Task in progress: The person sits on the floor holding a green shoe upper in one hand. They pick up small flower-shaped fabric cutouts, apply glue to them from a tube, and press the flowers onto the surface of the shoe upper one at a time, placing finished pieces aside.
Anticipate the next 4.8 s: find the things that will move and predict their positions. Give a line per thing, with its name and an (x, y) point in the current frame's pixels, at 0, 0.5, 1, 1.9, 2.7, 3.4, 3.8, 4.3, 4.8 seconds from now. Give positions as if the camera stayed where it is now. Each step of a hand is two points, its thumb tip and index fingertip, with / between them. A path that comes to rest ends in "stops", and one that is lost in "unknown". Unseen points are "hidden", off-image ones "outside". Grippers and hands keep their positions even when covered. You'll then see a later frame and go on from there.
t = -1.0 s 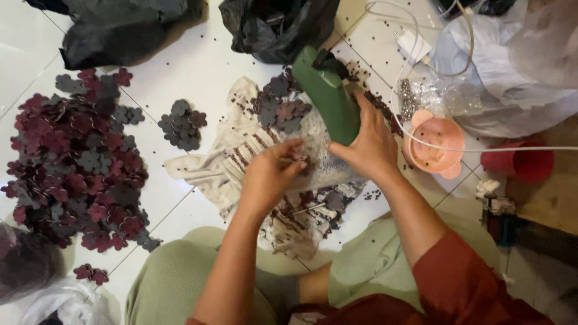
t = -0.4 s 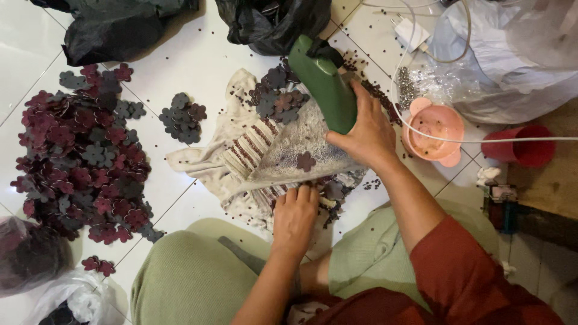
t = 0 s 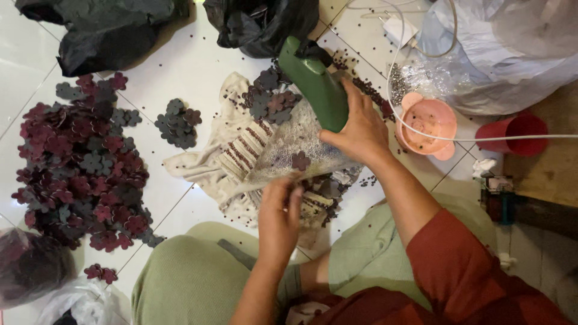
green plastic shoe last: (316, 85) (317, 85) (315, 84) (506, 130) (297, 172) (302, 176) (299, 176) (321, 196) (340, 130)
thin metal punch: (287, 204) (280, 158) (281, 157) (284, 167) hidden hidden hidden hidden (273, 164)
left hand: (296, 193)/(293, 180) (279, 158)/(275, 152) (288, 159)/(289, 155) (288, 170)/(285, 159) (287, 174)/(280, 160) (282, 174)/(275, 161) (285, 172)/(283, 168) (270, 167)/(270, 156) (277, 175)/(266, 162)
right hand: (322, 137)/(348, 77) (324, 137)/(348, 78) (322, 136)/(347, 77) (354, 263)/(405, 166) (308, 245)/(332, 169) (322, 252)/(341, 174) (319, 234)/(340, 170) (343, 243)/(353, 180) (330, 186)/(353, 142)

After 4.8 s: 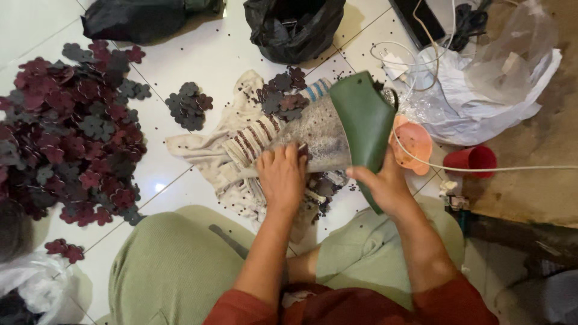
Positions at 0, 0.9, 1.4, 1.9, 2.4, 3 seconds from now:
green plastic shoe last: (364, 126) (357, 93) (356, 93) (355, 94) stops
thin metal punch: (302, 147) (290, 94) (292, 110) (290, 131) (286, 141) (289, 140)
dark flower cutout: hidden hidden (297, 119) (306, 149) stops
left hand: (303, 158)/(294, 145) (296, 95)/(287, 83) (297, 113)/(289, 112) (295, 137)/(291, 136) (294, 140)/(292, 134) (300, 142)/(299, 138)
right hand: (351, 171)/(370, 139) (348, 128)/(365, 104) (347, 132)/(365, 109) (344, 134)/(364, 111) (342, 133)/(364, 106) (341, 134)/(363, 105)

